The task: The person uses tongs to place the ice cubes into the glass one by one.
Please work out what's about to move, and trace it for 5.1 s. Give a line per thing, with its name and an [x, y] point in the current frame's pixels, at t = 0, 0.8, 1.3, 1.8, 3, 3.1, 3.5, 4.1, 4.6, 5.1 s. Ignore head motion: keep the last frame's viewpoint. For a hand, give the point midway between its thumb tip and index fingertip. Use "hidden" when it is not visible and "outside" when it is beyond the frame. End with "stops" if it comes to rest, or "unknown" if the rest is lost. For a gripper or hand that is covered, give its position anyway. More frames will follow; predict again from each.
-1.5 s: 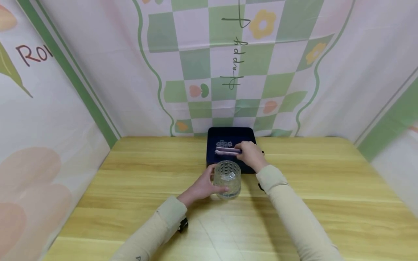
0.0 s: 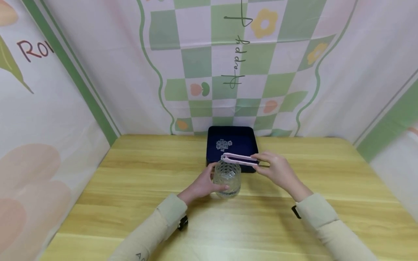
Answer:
pink tongs: [246, 160] [249, 167] [249, 157] [248, 147] [244, 144] [244, 145] [243, 145] [244, 146] [246, 145] [249, 144]
right hand: [261, 162] [264, 167] [264, 158] [261, 148] [255, 148] [254, 147] [253, 149] [254, 150] [256, 150] [259, 146]

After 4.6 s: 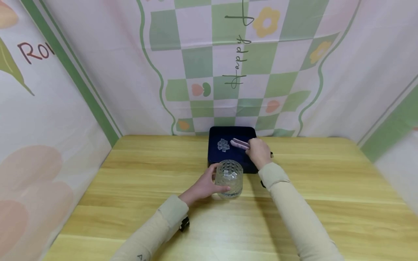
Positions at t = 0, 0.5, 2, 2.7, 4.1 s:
pink tongs: [248, 146] [250, 145] [252, 170] [251, 167] [245, 149]
clear ice cube: [233, 141] [233, 138] [230, 167] hidden hidden
right hand: [257, 151] [261, 147] [267, 172] [266, 168] [255, 150]

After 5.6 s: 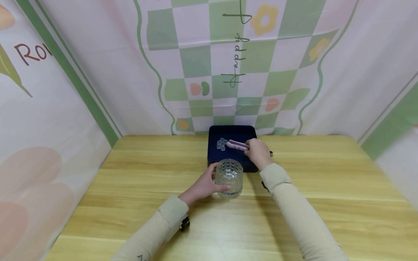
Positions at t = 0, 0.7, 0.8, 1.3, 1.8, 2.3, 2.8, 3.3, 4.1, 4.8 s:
pink tongs: [246, 147] [249, 147] [250, 148] [250, 159] [251, 170] [252, 171] [248, 169] [247, 151] [242, 150] [240, 151]
clear ice cube: [228, 143] [230, 141] [230, 142] [229, 154] [229, 168] hidden hidden hidden hidden hidden
right hand: [254, 148] [261, 148] [263, 149] [267, 161] [267, 172] [267, 172] [263, 169] [261, 153] [251, 150] [248, 152]

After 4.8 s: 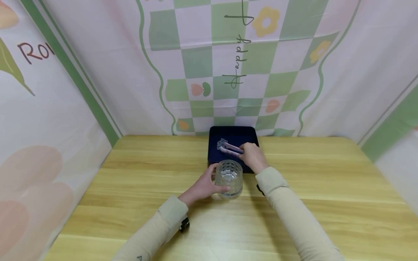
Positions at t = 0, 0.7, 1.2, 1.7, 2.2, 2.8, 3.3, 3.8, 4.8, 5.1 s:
pink tongs: [240, 152] [242, 150] [246, 147] [252, 147] [254, 159] [252, 171] [252, 172] [248, 166] [244, 144] [244, 144]
clear ice cube: [223, 146] [225, 146] [228, 141] [232, 139] [233, 153] [229, 168] hidden hidden hidden hidden
right hand: [248, 153] [251, 153] [257, 149] [265, 149] [270, 162] [267, 174] [267, 174] [262, 168] [253, 143] [253, 144]

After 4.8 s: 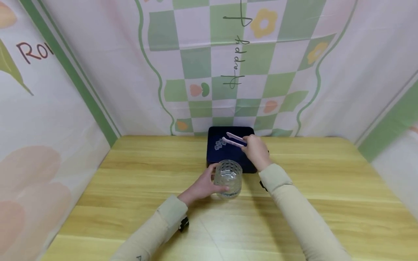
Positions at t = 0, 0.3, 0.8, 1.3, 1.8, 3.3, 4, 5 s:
pink tongs: [243, 144] [242, 144] [240, 145] [239, 146] [241, 148] [246, 153] [251, 170] [251, 171]
clear ice cube: [224, 142] [224, 142] [224, 142] [223, 142] [224, 144] [226, 147] [230, 165] hidden
right hand: [251, 143] [251, 144] [249, 145] [249, 148] [250, 149] [261, 156] [265, 171] [266, 173]

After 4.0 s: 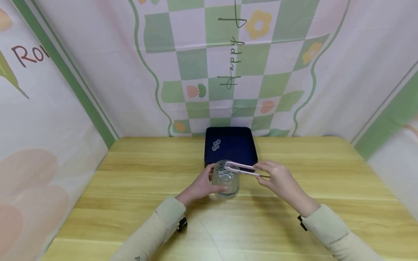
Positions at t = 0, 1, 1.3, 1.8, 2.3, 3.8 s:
pink tongs: [248, 170] [249, 171] [247, 169] [245, 153] [237, 146] [231, 148]
right hand: [263, 171] [263, 173] [262, 171] [258, 154] [247, 147] [237, 149]

